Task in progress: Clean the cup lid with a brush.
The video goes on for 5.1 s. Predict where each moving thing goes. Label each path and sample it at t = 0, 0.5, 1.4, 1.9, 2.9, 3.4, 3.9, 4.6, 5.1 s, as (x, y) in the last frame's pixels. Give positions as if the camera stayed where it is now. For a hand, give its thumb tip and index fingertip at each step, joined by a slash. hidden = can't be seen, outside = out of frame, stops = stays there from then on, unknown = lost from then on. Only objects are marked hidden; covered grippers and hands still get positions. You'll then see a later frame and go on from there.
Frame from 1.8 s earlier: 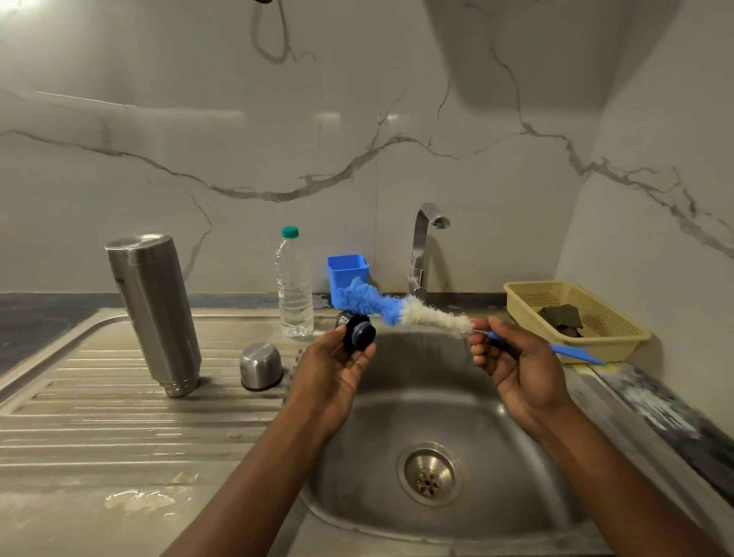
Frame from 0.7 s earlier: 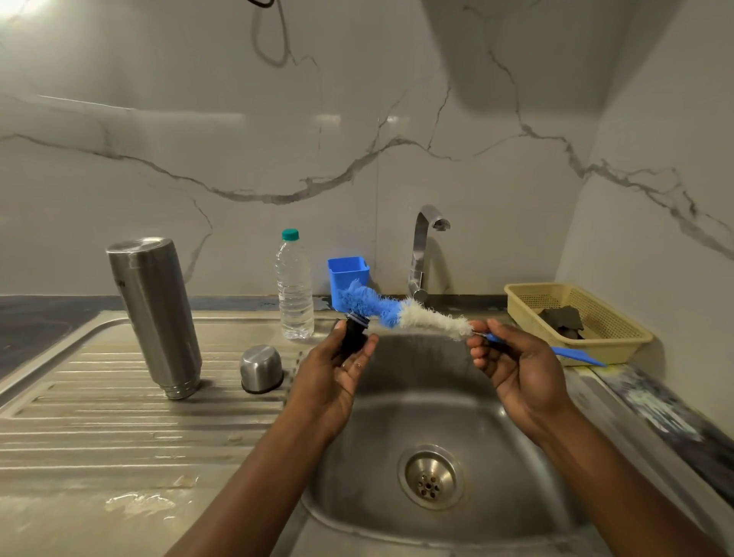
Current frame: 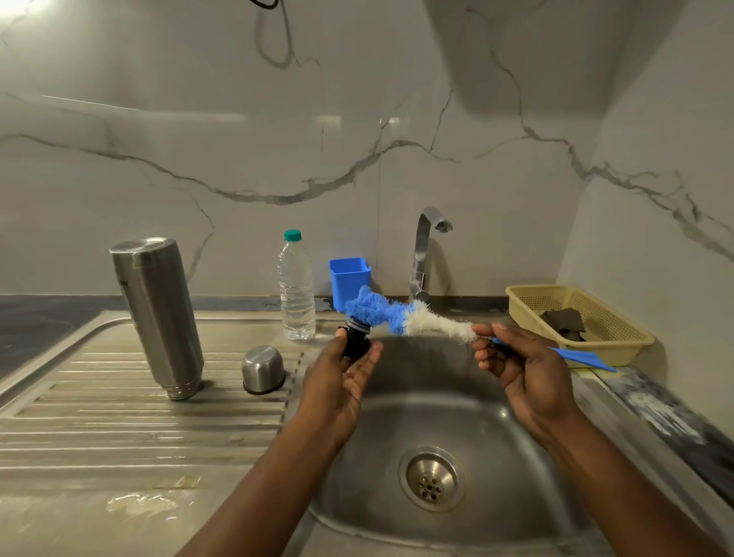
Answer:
blue and white bottle brush: (440, 325) (444, 328) (443, 325) (444, 325) (446, 326) (441, 288) (365, 212) (349, 243) (358, 243)
left hand: (346, 336)/(359, 338) (337, 334)/(346, 337) (333, 329)/(345, 328) (334, 329)/(348, 329) (331, 332)/(343, 334) (336, 333)/(344, 337) (343, 330)/(343, 332) (347, 331)/(345, 332) (349, 334)/(348, 333)
right hand: (498, 327)/(476, 328) (502, 329)/(479, 331) (502, 326)/(481, 328) (504, 326)/(482, 328) (505, 327)/(482, 328) (491, 284)/(471, 287) (384, 180)/(381, 189) (352, 216)/(359, 214) (398, 182)/(407, 172)

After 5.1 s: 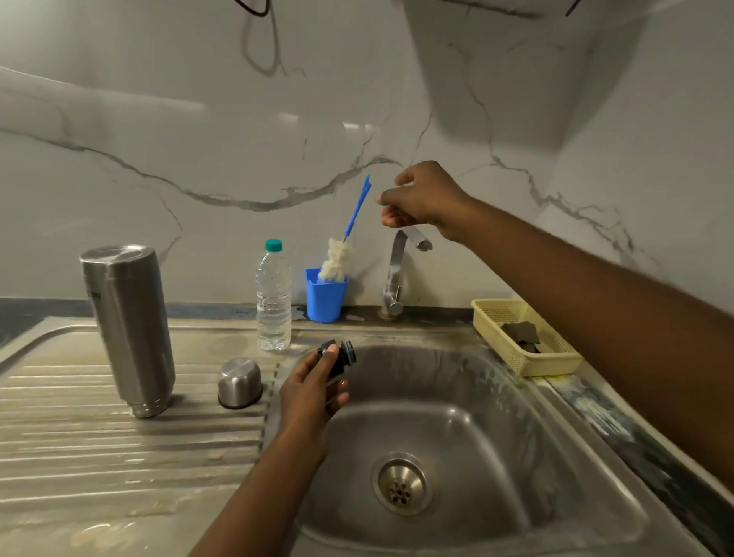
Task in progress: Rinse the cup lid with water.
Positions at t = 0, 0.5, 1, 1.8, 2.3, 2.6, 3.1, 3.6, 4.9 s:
black flask stopper: (339, 355) (381, 355) (418, 336) (418, 338) (411, 341) (412, 340) (404, 345) stops
left hand: (333, 347)/(329, 345) (386, 350)/(374, 352) (405, 289)/(392, 283) (391, 295)/(389, 297) (407, 333)/(409, 327) (400, 330)/(414, 328) (398, 337)/(398, 355) (386, 343)/(395, 356) (392, 339)/(398, 336)
right hand: (385, 202)/(393, 193) (389, 379)/(387, 333) (409, 344)/(421, 324) (412, 344)/(421, 327) (412, 350)/(412, 332) (416, 350)/(411, 339) (414, 347)/(418, 328) (413, 352)/(411, 329) (407, 364)/(409, 338)

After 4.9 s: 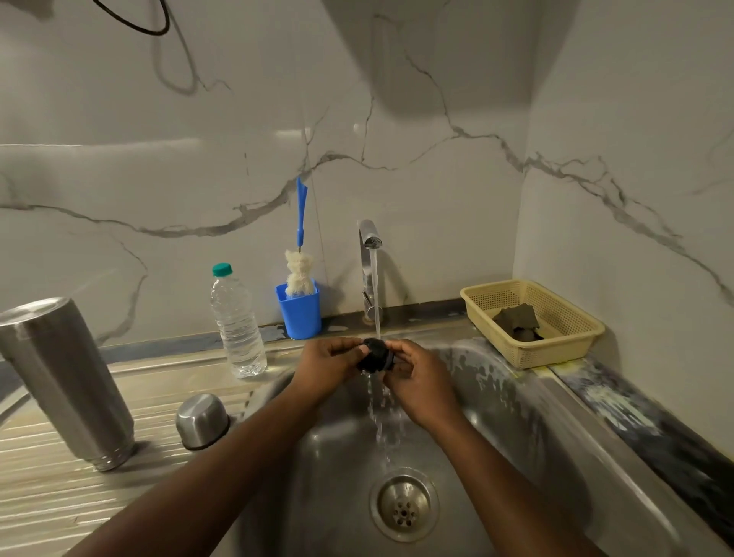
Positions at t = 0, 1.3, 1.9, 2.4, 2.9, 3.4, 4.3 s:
black flask stopper: (375, 355) (382, 359) (385, 363) (388, 365) (358, 352) (244, 393) (134, 485)
left hand: (362, 349)/(367, 345) (373, 365)/(377, 351) (360, 316)/(367, 306) (369, 324)/(377, 304) (368, 347)/(362, 339) (252, 416)/(255, 371) (138, 510)/(155, 454)
right hand: (383, 374)/(381, 344) (383, 377)/(376, 350) (389, 366)/(392, 352) (392, 356)/(396, 351) (378, 350)/(374, 345) (347, 398)/(342, 396) (337, 425)/(333, 430)

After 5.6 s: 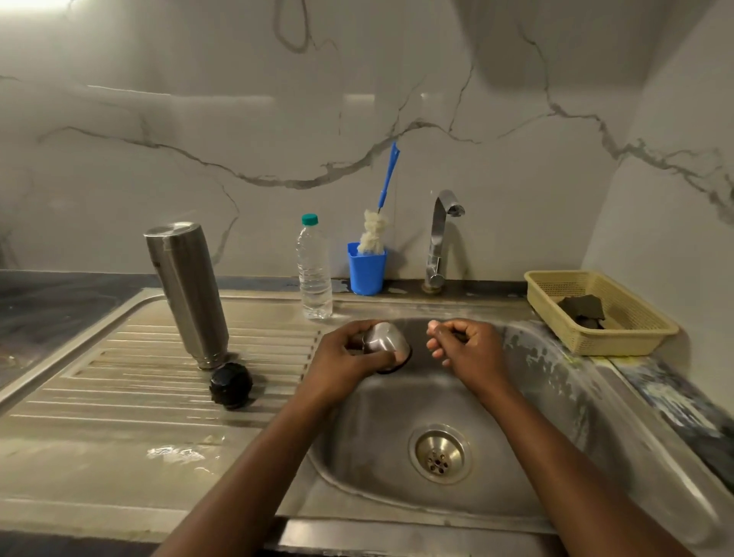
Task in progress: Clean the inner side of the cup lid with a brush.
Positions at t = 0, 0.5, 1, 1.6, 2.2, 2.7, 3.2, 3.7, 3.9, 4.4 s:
steel cup lid: (388, 346) (381, 339) (380, 335) (368, 334) (367, 340) (369, 337) (364, 334) (369, 332) (367, 330) (357, 322)
blue and white bottle brush: (374, 226) (374, 226) (372, 211) (421, 195) (453, 313) (460, 319) (461, 320) (456, 316) (455, 315) (462, 316)
left hand: (400, 357)/(386, 325) (393, 347)/(377, 335) (391, 345)/(375, 332) (386, 344)/(366, 330) (387, 341)/(361, 316) (390, 341)/(367, 315) (386, 341)/(363, 311) (388, 343)/(370, 320) (378, 332)/(370, 323) (358, 316)/(364, 318)
right hand: (434, 323)/(429, 336) (364, 202)/(395, 203) (377, 170)/(383, 174) (461, 142)/(450, 165) (498, 306)/(493, 316) (510, 315)/(500, 322) (512, 317)/(500, 323) (508, 316)/(497, 321) (506, 317)/(495, 322) (512, 315)/(502, 320)

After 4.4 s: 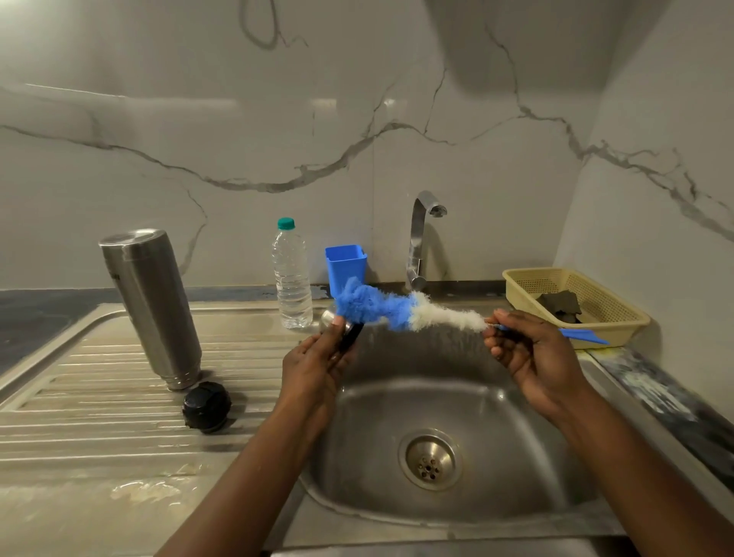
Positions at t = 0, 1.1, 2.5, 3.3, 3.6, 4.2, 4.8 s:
right hand: (498, 314)/(489, 319) (504, 315)/(497, 319) (486, 319)/(477, 323) (493, 320)/(483, 323) (485, 321)/(475, 324) stops

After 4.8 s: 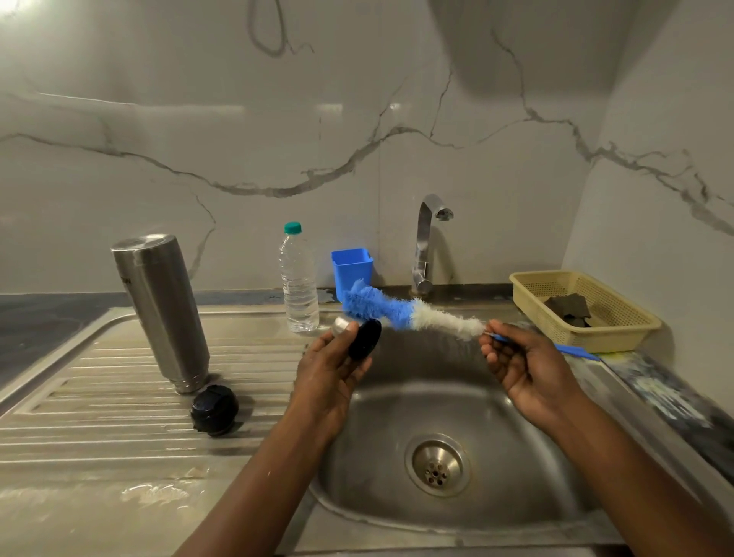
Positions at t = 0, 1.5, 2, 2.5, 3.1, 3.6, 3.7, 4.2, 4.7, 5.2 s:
left hand: (355, 330)/(355, 326) (354, 333)/(354, 329) (351, 333)/(353, 328) (354, 332)/(357, 328) (350, 328)/(347, 324) (351, 332)/(358, 326) (344, 330)/(350, 326) (357, 331)/(357, 325) (348, 333)/(348, 325) (345, 325)/(341, 320)

